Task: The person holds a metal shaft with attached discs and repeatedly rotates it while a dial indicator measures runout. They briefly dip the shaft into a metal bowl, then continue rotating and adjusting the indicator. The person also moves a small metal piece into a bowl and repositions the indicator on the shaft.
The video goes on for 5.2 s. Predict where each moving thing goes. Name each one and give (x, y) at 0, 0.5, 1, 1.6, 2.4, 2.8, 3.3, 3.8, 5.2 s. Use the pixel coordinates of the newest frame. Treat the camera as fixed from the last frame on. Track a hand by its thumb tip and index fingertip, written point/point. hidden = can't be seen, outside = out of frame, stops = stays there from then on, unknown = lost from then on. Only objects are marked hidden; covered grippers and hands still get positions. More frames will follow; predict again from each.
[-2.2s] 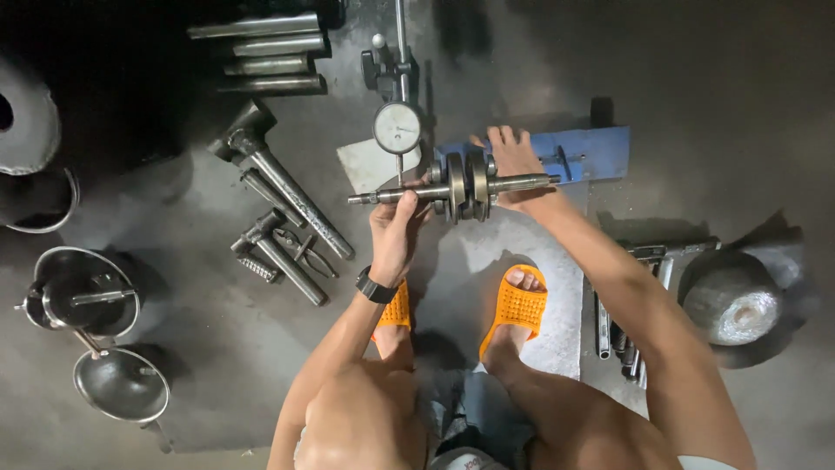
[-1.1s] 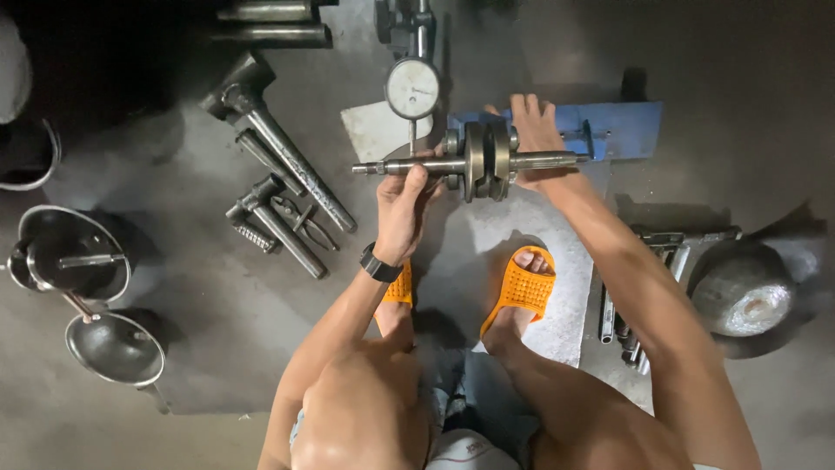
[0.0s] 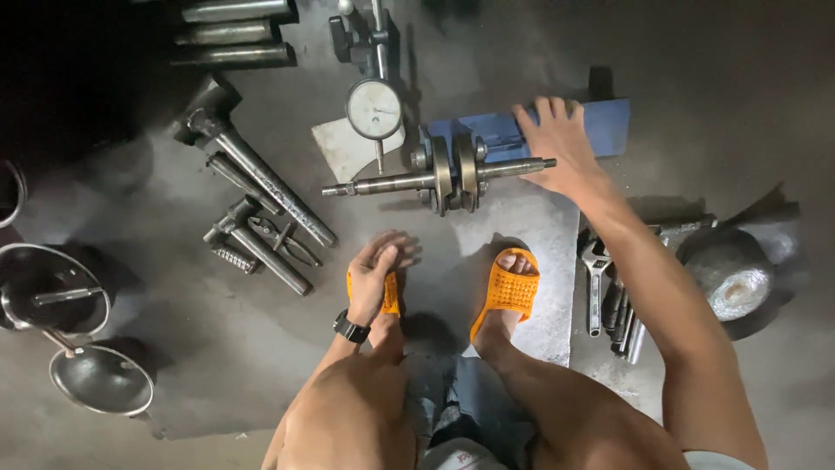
metal crankshaft with discs: (453, 175) (453, 175) (469, 169) (469, 172) (458, 174) stops
left hand: (397, 245)/(397, 229) (409, 251)/(412, 237) (413, 255)/(424, 245) (414, 254)/(426, 246) (419, 250)/(428, 246) stops
right hand: (526, 172)/(518, 112) (524, 167)/(535, 94) (532, 155)/(529, 177) (538, 160)/(521, 155) (529, 141)/(520, 178) (515, 181)/(520, 155) (515, 166)/(518, 169) (471, 174)/(461, 117) (517, 159)/(524, 176)

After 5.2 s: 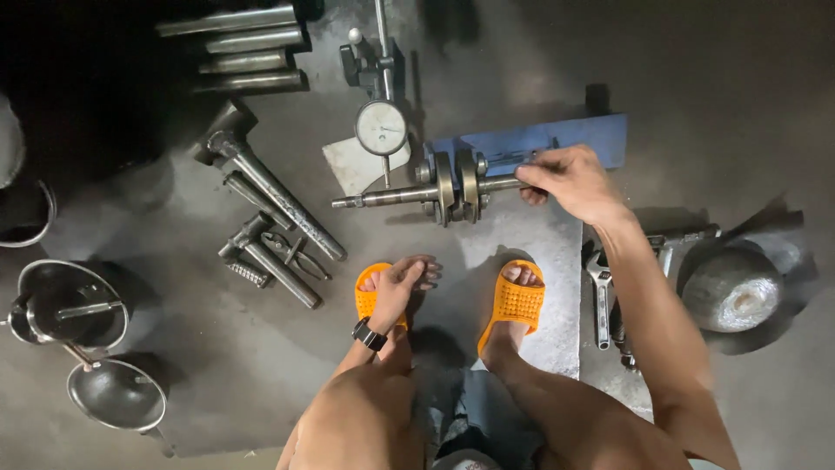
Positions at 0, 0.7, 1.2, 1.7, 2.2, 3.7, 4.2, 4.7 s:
right hand: (515, 171)/(523, 187) (469, 180)/(457, 132) (475, 177)/(473, 149) (472, 177)/(464, 132) (522, 166)/(523, 203) (517, 182)/(521, 182) (522, 175)/(518, 190) (523, 174)/(517, 165)

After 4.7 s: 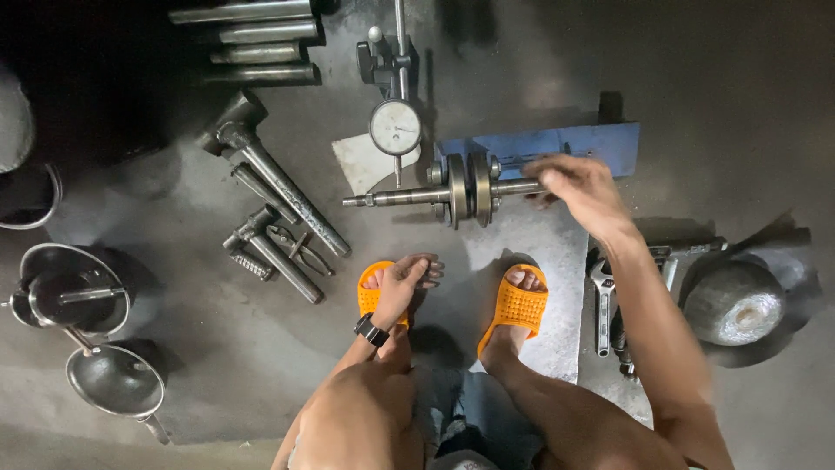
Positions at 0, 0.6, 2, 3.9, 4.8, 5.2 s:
metal crankshaft with discs: (468, 189) (468, 192) (469, 189) (494, 175) (470, 193) (469, 194)
right hand: (536, 180)/(530, 169) (531, 192)/(527, 172) (530, 183)/(530, 194) (536, 198)/(548, 189) (559, 191)/(569, 181) (568, 154)/(571, 188)

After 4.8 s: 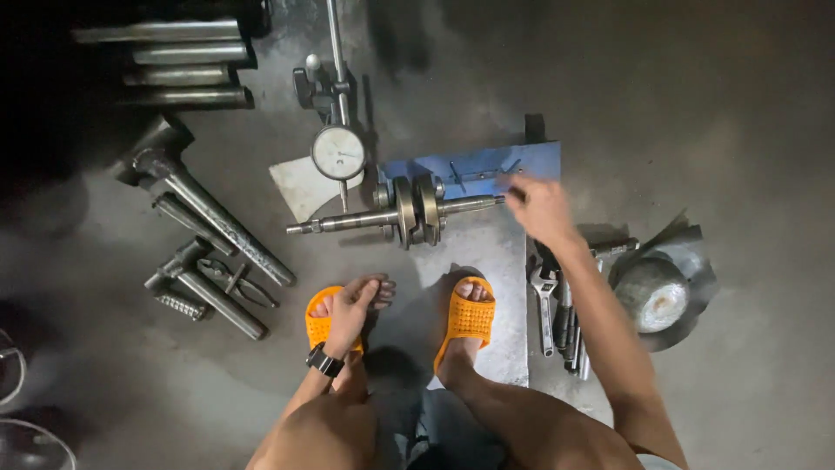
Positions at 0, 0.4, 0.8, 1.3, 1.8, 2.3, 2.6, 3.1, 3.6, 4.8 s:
dial indicator on magnetic stand: (337, 145) (337, 145) (337, 145) (337, 145) (337, 145) (337, 145) (337, 145) (366, 146) (369, 151) (323, 161)
left hand: (378, 281)/(384, 277) (379, 276)/(382, 275) (381, 276)/(387, 274) (380, 276)/(385, 274) (370, 280)/(377, 277) (373, 272)/(376, 270) (310, 202)/(297, 187) (328, 127)/(305, 58) (338, 124)/(303, 61) (308, 123)/(258, 68)
right hand: (497, 203)/(505, 194) (501, 169)/(506, 200) (496, 192)/(515, 173) (467, 205)/(481, 209) (460, 179)/(452, 175) (459, 187)/(465, 174) (483, 183)/(484, 155) (498, 188)/(497, 221) (494, 221)/(492, 197) (508, 196)/(488, 188)

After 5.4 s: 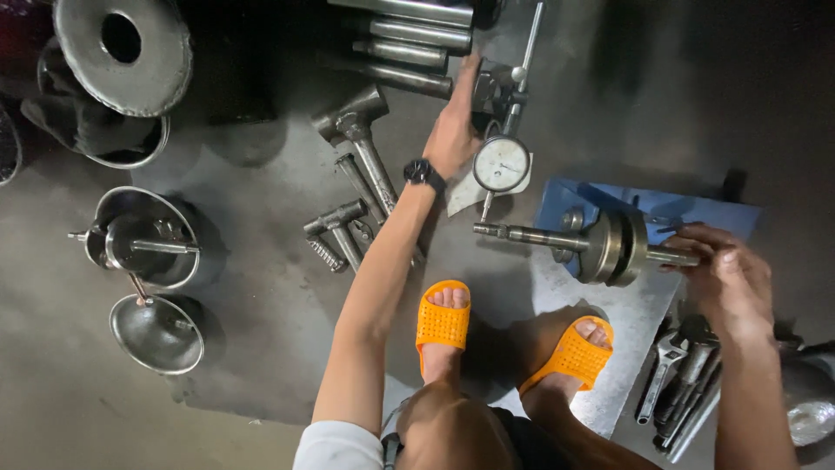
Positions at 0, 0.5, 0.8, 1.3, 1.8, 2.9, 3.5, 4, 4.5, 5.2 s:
left hand: (481, 133)/(473, 58) (470, 128)/(470, 132) (469, 123)/(480, 126) (517, 103)/(519, 111) (511, 108)/(519, 114) (482, 108)/(513, 111) (462, 114)/(482, 108) (487, 118)/(477, 141) (499, 137)/(469, 78) (498, 117)/(475, 55)
right hand: (724, 255)/(688, 235) (718, 245)/(687, 238) (703, 242)/(679, 237) (679, 241)/(670, 267) (691, 241)/(675, 254) (679, 247)/(694, 251) (693, 248)/(689, 244) (671, 271)/(675, 247) (684, 250)/(681, 257) (701, 236)/(693, 264)

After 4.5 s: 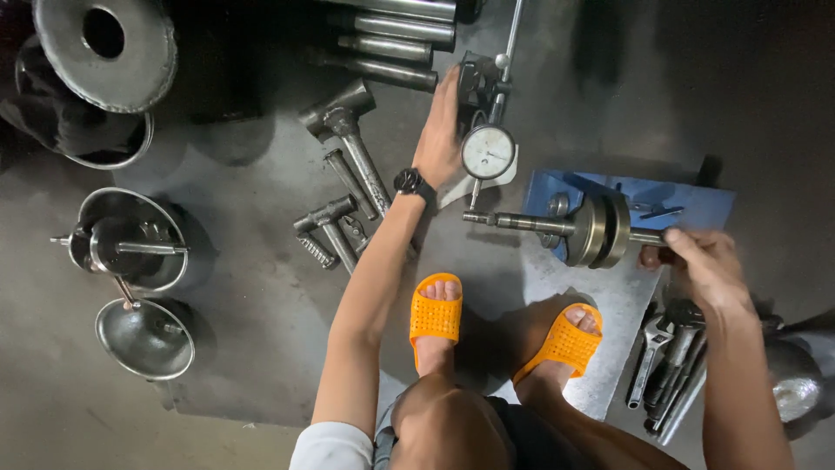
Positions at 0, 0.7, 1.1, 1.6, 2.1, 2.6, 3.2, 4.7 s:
left hand: (487, 129)/(456, 71) (485, 110)/(462, 49) (484, 109)/(462, 52) (483, 107)/(460, 54) (481, 109)/(461, 52) (466, 125)/(454, 58) (473, 237)/(468, 212) (522, 238)/(523, 260)
right hand: (668, 234)/(666, 241) (684, 218)/(678, 247) (662, 252)/(658, 235) (661, 239)/(656, 252) (671, 237)/(664, 240) (653, 259)/(659, 227) (661, 254)/(654, 225) (660, 252)/(659, 262)

